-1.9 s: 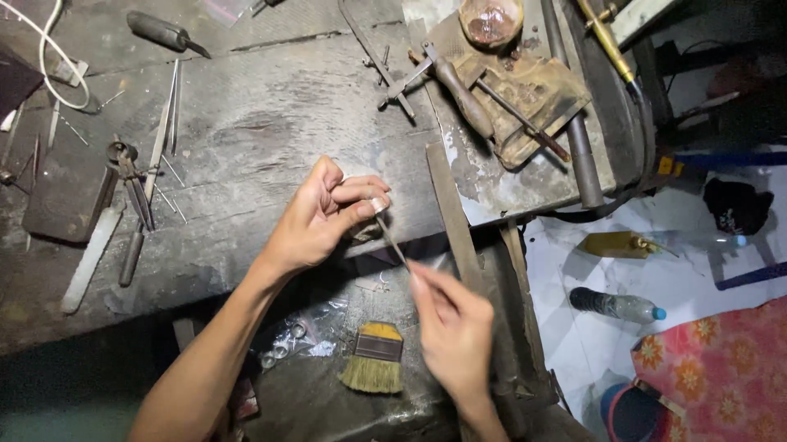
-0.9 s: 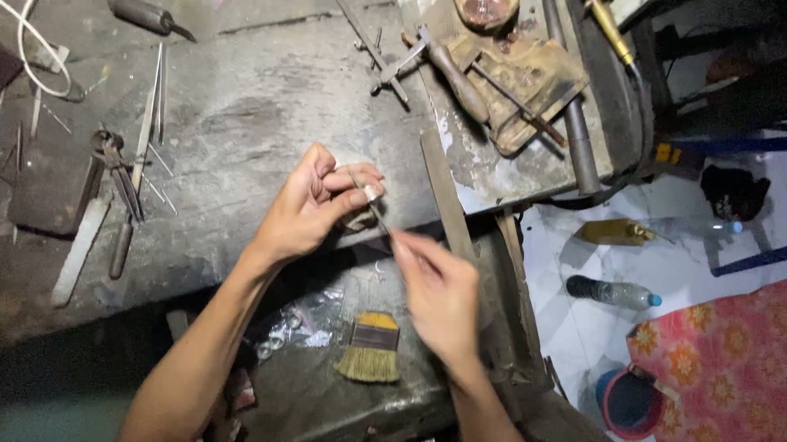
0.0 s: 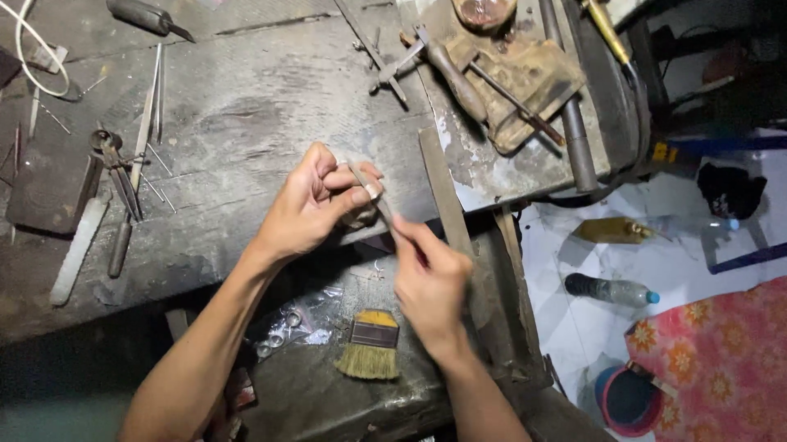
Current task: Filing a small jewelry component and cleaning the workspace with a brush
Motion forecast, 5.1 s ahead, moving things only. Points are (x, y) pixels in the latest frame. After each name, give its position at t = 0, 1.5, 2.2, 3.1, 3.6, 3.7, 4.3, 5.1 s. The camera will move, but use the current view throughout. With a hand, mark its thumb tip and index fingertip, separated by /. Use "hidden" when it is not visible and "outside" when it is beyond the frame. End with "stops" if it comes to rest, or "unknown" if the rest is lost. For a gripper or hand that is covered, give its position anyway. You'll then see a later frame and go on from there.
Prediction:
red-handled needle file: (385, 212) (373, 193) (408, 256) (411, 245) (398, 239) (377, 194) (400, 248) (385, 217)
left hand: (368, 196)/(331, 182) (362, 193)/(326, 181) (370, 196)/(373, 155) (373, 195)/(378, 174) (364, 187)/(350, 156) (369, 194)/(345, 155) (367, 193)/(341, 164) (370, 197)/(337, 172)
right hand: (403, 235)/(392, 223) (387, 216)/(383, 202) (430, 296)/(421, 271) (431, 285)/(426, 261) (412, 262)/(401, 241) (392, 229)/(379, 210) (421, 283)/(408, 266) (396, 241)/(388, 231)

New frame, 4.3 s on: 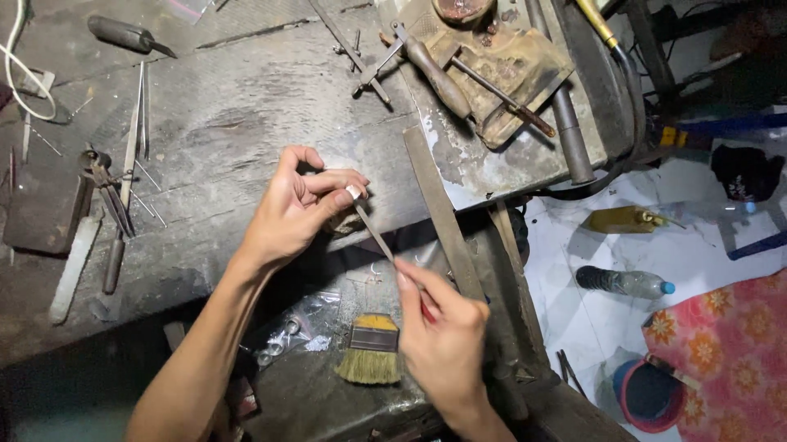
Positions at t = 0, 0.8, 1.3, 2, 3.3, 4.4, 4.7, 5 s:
red-handled needle file: (385, 250) (369, 220) (363, 209) (356, 199) (374, 235) (380, 240) (366, 221) (361, 205)
left hand: (351, 197)/(324, 169) (354, 200)/(320, 177) (353, 198)/(318, 178) (353, 200)/(316, 182) (345, 199)/(303, 183) (352, 202)/(315, 178) stops
right hand: (408, 285)/(394, 268) (382, 243)/(372, 234) (375, 229)/(364, 219) (369, 217)/(358, 212) (389, 265)/(379, 244) (399, 267)/(383, 251) (378, 246)/(367, 232) (376, 227)/(362, 218)

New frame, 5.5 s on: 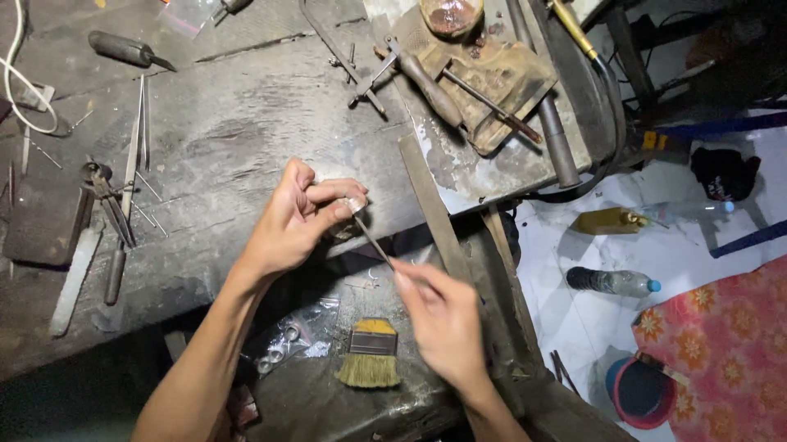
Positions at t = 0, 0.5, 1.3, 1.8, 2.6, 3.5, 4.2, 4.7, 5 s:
red-handled needle file: (384, 255) (366, 221) (356, 212) (386, 264) (376, 234) (384, 256) (381, 248) (366, 224) (359, 211)
right hand: (398, 284)/(389, 262) (381, 243)/(372, 231) (371, 234)/(361, 225) (406, 297)/(391, 280) (388, 258)/(378, 248) (399, 284)/(389, 266) (396, 281)/(385, 260) (382, 255)/(369, 235) (373, 237)/(361, 220)

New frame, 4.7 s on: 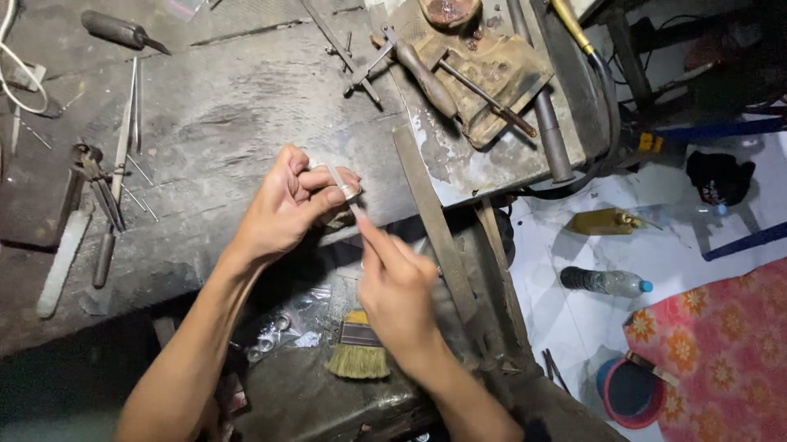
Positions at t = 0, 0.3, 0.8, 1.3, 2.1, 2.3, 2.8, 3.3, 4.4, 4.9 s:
red-handled needle file: (357, 211) (350, 198) (373, 245) (351, 195) (373, 241) (350, 195) (376, 243) (359, 204) (351, 195) (376, 246)
right hand: (372, 243)/(359, 222) (363, 224)/(351, 207) (389, 282)/(384, 257) (369, 220)/(360, 207) (392, 278)/(381, 256) (370, 225)/(357, 211) (390, 281)/(385, 255) (374, 232)/(367, 211) (365, 226)/(351, 208) (398, 286)/(384, 264)

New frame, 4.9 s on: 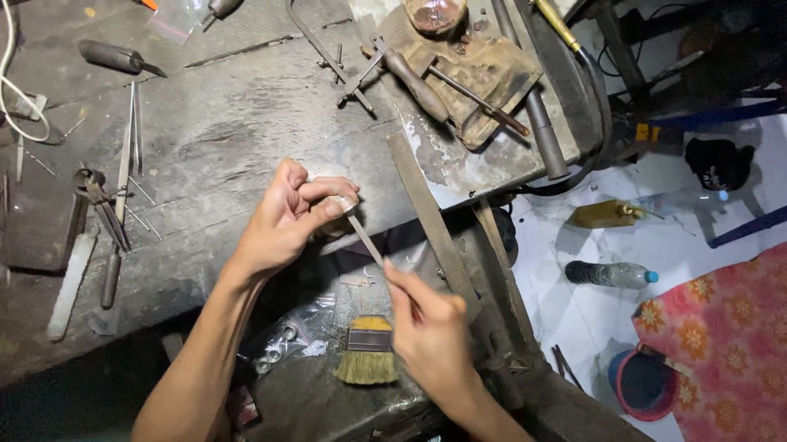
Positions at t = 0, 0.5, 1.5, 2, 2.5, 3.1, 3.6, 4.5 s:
red-handled needle file: (374, 253) (347, 201) (370, 225) (352, 209) (377, 254) (425, 245) (301, 125) (216, 80)
small silver ring: (347, 205) (349, 202) (350, 201) (348, 199) (351, 203) (312, 194) (291, 320) (286, 307)
left hand: (339, 205)/(306, 188) (339, 202)/(301, 192) (343, 204)/(309, 189) (337, 201)/(300, 191) (342, 203)/(304, 194) (301, 196)/(294, 195) (298, 334)/(293, 326) (292, 320)/(260, 295)
right hand: (396, 291)/(383, 270) (371, 232)/(362, 211) (386, 243)/(374, 229) (363, 234)/(354, 222) (390, 287)/(391, 269) (444, 288)/(438, 269) (311, 143)/(314, 145) (365, 373)/(368, 315)

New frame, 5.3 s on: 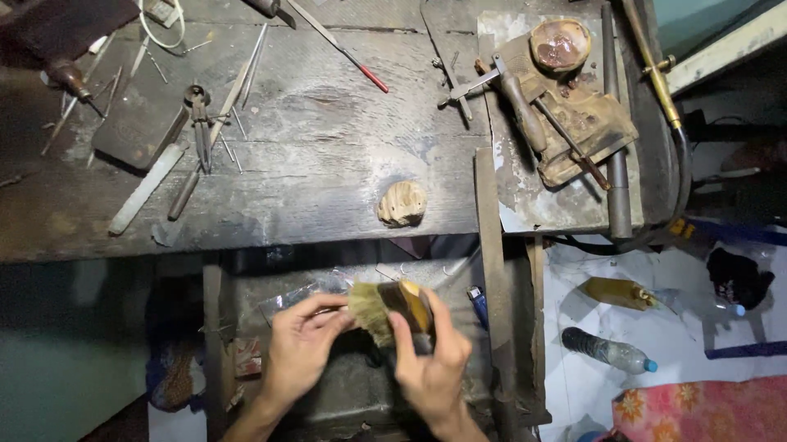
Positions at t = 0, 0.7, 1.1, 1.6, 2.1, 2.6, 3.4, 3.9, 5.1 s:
small silver ring: (348, 312) (353, 295) (357, 278) (326, 267) (324, 272) (324, 275) (346, 295) (332, 280) (394, 247)
yellow-handled flat brush: (390, 307) (406, 299) (451, 278) (424, 230) (359, 142) (333, 183) (338, 193) (356, 259) (387, 359)
left hand: (352, 319)/(354, 304) (354, 305)/(360, 298) (358, 285)/(358, 283) (329, 276)/(316, 261) (328, 280)/(317, 266) (330, 282)/(321, 269) (352, 303)/(354, 285) (334, 290)/(339, 273) (391, 260)/(378, 224)
right hand: (395, 317)/(420, 288) (410, 311)/(447, 295) (477, 309)/(461, 288) (455, 267)/(434, 233) (376, 177)/(358, 148) (371, 224)/(332, 185) (344, 193)/(352, 198) (384, 255)/(374, 253) (413, 315)/(416, 322)

